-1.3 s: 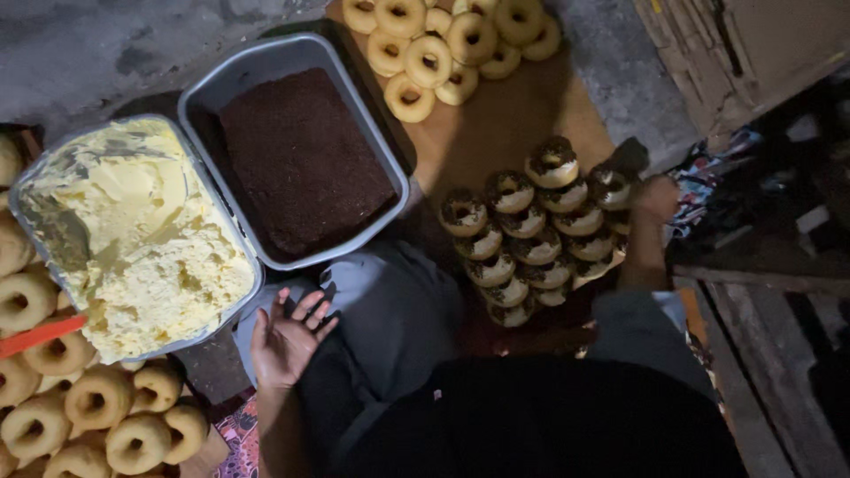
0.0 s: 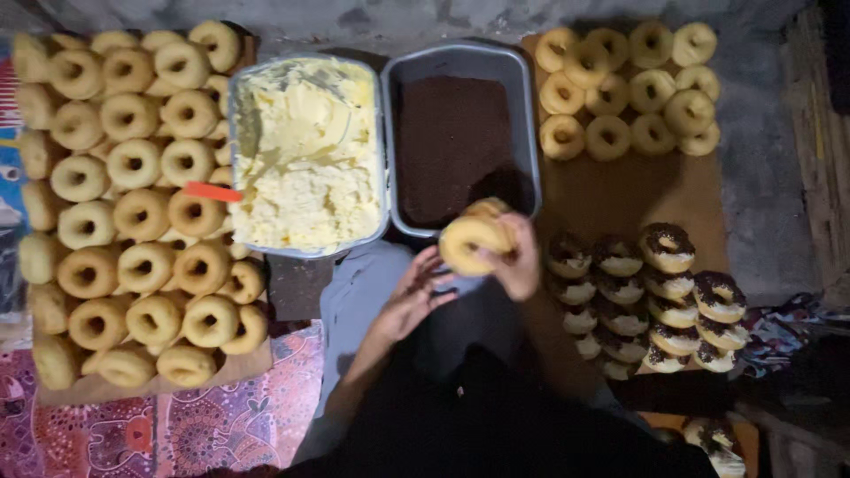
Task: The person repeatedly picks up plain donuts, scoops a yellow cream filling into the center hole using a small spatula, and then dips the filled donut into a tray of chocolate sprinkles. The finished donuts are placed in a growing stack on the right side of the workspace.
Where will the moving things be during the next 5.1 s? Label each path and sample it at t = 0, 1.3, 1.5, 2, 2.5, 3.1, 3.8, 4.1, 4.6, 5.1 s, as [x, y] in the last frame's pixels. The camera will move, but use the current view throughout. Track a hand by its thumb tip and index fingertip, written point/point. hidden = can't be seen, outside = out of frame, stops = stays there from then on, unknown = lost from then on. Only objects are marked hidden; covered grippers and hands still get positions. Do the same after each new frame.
golden-brown ring donut: [486, 212] [386, 128] [369, 128] [356, 199] [352, 159] [371, 162] [346, 212] [353, 177] [256, 191] [213, 256]
pale golden ring donut: [474, 246] [403, 270] [406, 273] [422, 277] [428, 276] [431, 277] [416, 263] [385, 257] [266, 322] [230, 292]
left hand: [420, 286]/[429, 257] [418, 262]/[394, 221] [421, 264]/[399, 224] [433, 266]/[414, 231] [442, 267]/[422, 227] [443, 265]/[420, 227] [429, 256]/[421, 230] [405, 249]/[411, 239] [281, 314]/[277, 304] [210, 292]/[235, 268]
right hand: [489, 247]/[505, 216] [395, 131]/[400, 113] [380, 155]/[369, 129] [374, 200]/[359, 184] [366, 172]/[365, 144] [382, 159]/[379, 143] [368, 219]/[355, 206] [402, 173]/[382, 155] [283, 210]/[267, 188] [251, 273]/[228, 249]

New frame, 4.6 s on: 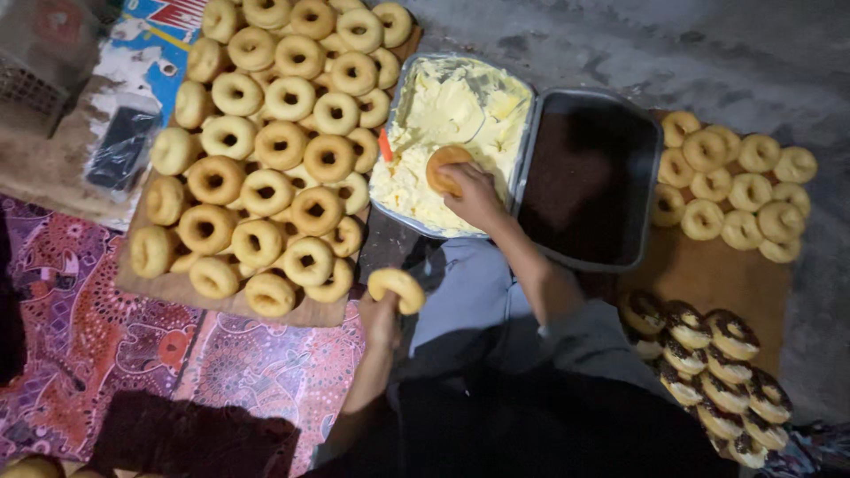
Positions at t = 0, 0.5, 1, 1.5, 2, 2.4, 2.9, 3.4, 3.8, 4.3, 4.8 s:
golden-brown ring donut: [449, 170] [398, 213] [406, 241] [483, 247] [578, 205] [580, 217] [807, 363] [825, 375] [813, 374] stops
pale golden ring donut: [396, 289] [379, 251] [386, 261] [426, 263] [471, 266] [484, 280] [477, 268] [496, 275] [551, 334] [559, 216] [637, 265]
left hand: [398, 287]/[393, 277] [348, 245]/[373, 231] [364, 250]/[390, 237] [397, 248]/[428, 239] [442, 251]/[468, 246] [456, 263]/[481, 260] [455, 255]/[475, 248] [473, 266]/[496, 258] [530, 300]/[544, 307] [474, 263]/[490, 258] [468, 259]/[488, 253]
right hand: [448, 194]/[446, 171] [406, 241]/[398, 212] [411, 258]/[406, 233] [469, 274]/[470, 245] [563, 214]/[568, 197] [582, 224]/[583, 208] [811, 385]/[811, 371] [845, 387]/[846, 387] [615, 317]/[597, 301] [562, 214]/[568, 201] [666, 271]/[660, 269]

